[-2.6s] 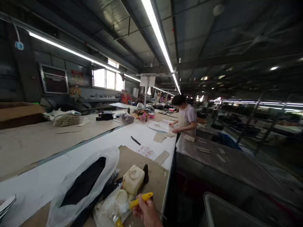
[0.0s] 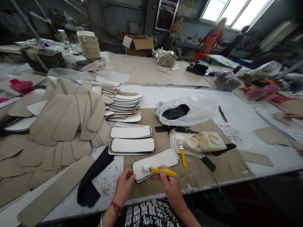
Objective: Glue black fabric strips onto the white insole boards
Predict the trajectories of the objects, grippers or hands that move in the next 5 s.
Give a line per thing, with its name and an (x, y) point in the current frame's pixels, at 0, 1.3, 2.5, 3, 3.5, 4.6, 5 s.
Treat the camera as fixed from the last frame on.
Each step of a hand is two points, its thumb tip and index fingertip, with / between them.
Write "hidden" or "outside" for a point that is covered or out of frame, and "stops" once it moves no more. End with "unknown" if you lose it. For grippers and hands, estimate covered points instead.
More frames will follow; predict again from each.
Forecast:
yellow-handled glue brush: (159, 171) (166, 172) hidden hidden (185, 162) (165, 185) (179, 180)
white insole board: (155, 163) (155, 163) (129, 173) (115, 182) (116, 181) (131, 191) (149, 188)
bunch of black fabric strips: (92, 175) (92, 175) (92, 175) (92, 175) (103, 159) (98, 181) (95, 191)
left hand: (136, 174)/(134, 176) (137, 175)/(134, 176) (98, 185)/(97, 184) (87, 187)/(86, 186) (95, 163)/(99, 163) unknown

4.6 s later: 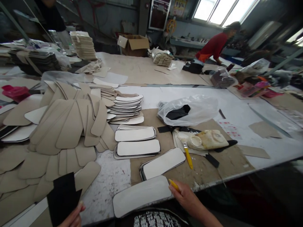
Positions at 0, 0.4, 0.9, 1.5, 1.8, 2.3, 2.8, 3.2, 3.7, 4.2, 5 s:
yellow-handled glue brush: (176, 187) (188, 181) (184, 182) (170, 170) (184, 172) (186, 174) (159, 184) (178, 195) (181, 192) (153, 180) (174, 190)
white insole board: (142, 195) (159, 191) (157, 195) (143, 175) (158, 179) (155, 180) stops
stack of white insole boards: (163, 165) (163, 165) (167, 163) (157, 150) stops
white insole board: (164, 163) (164, 163) (163, 159) (157, 146) stops
bunch of black fabric strips: (112, 190) (113, 201) (148, 182) (136, 164) (111, 186) outside (137, 222) (114, 206) (125, 197) (116, 196) (122, 189)
black fabric strip: hidden hidden hidden hidden hidden hidden (145, 190) (148, 203) (152, 198) (139, 210) (145, 207)
stack of white insole boards: (138, 149) (138, 149) (138, 149) (139, 140) (137, 143) stops
right hand: (170, 186)/(173, 194) (184, 181)/(183, 185) (173, 169)/(172, 170) (163, 161)/(162, 162) (176, 168)/(175, 170) (182, 175)/(181, 177) (151, 187)/(155, 192) (170, 194)/(173, 201) (175, 189)/(177, 194) (158, 173)/(153, 177) (174, 189)/(170, 188)

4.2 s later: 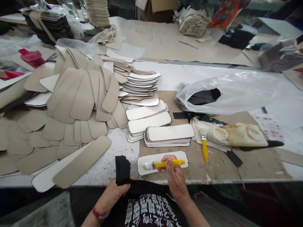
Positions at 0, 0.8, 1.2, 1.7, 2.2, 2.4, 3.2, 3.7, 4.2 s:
yellow-handled glue brush: (163, 165) (187, 181) (189, 188) (167, 188) (189, 180) (188, 174) (188, 164) (187, 163) (186, 162)
bunch of black fabric strips: (123, 173) (127, 166) (126, 173) (133, 179) (128, 173) (128, 167) (127, 160) stops
black fabric strip: (144, 187) (151, 185) (157, 189) (153, 196) (160, 183) (160, 176) (159, 166) stops
left hand: (132, 184)/(133, 179) (137, 180)/(138, 173) (138, 184)/(138, 184) (147, 198)/(145, 194) (142, 178)/(141, 177) (142, 173)/(140, 174) (141, 165)/(138, 166) stops
right hand: (170, 159)/(163, 162) (187, 180)/(183, 177) (180, 188)/(176, 179) (160, 211)/(155, 178) (182, 179)/(183, 184) (181, 171)/(182, 175) (179, 161)/(177, 163) (179, 161)/(175, 161) (180, 160)/(177, 160)

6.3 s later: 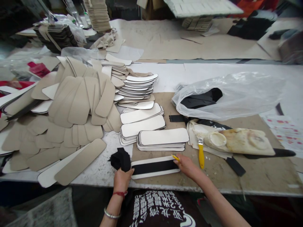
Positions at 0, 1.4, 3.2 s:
yellow-handled glue brush: (178, 160) (190, 179) (191, 141)
bunch of black fabric strips: (121, 160) (115, 162) hidden
left hand: (133, 168)/(130, 170) (129, 167)/(123, 179) unknown
right hand: (175, 161)/(175, 162) (178, 166)/(181, 172) (186, 139)/(188, 137)

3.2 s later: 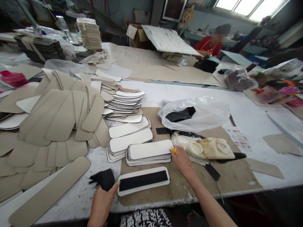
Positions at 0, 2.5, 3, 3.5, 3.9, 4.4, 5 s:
yellow-handled glue brush: (176, 153) hidden hidden (189, 161) (147, 155) (173, 147) (155, 158)

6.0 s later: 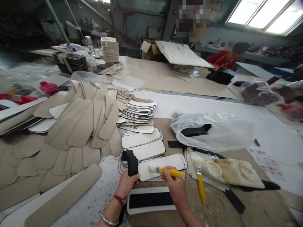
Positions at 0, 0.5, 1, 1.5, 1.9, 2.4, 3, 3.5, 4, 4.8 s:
yellow-handled glue brush: (166, 172) (198, 169) (188, 179) (160, 198) (178, 190) (185, 190) (178, 170) (176, 169) (180, 167) (183, 164)
bunch of black fabric strips: (131, 164) (132, 164) (122, 175) (137, 186) (132, 193) (116, 181) (130, 158) stops
black fabric strip: hidden hidden hidden hidden (152, 191) (154, 179) (156, 166) (157, 166) stops
left hand: (141, 174)/(138, 175) (141, 173)/(138, 176) (132, 172)/(133, 181) (152, 195)/(149, 203) (144, 209)/(144, 208) (130, 182)/(127, 186) (139, 165)/(135, 166) (141, 165)/(136, 168) unknown
right hand: (163, 170)/(162, 169) (195, 168)/(195, 166) (179, 177)/(174, 175) (144, 191)/(150, 193) (165, 175)/(171, 184) (175, 174)/(179, 184) (176, 167)/(177, 170) (175, 167)/(175, 169) (177, 164)/(178, 168) (180, 161)/(182, 166)

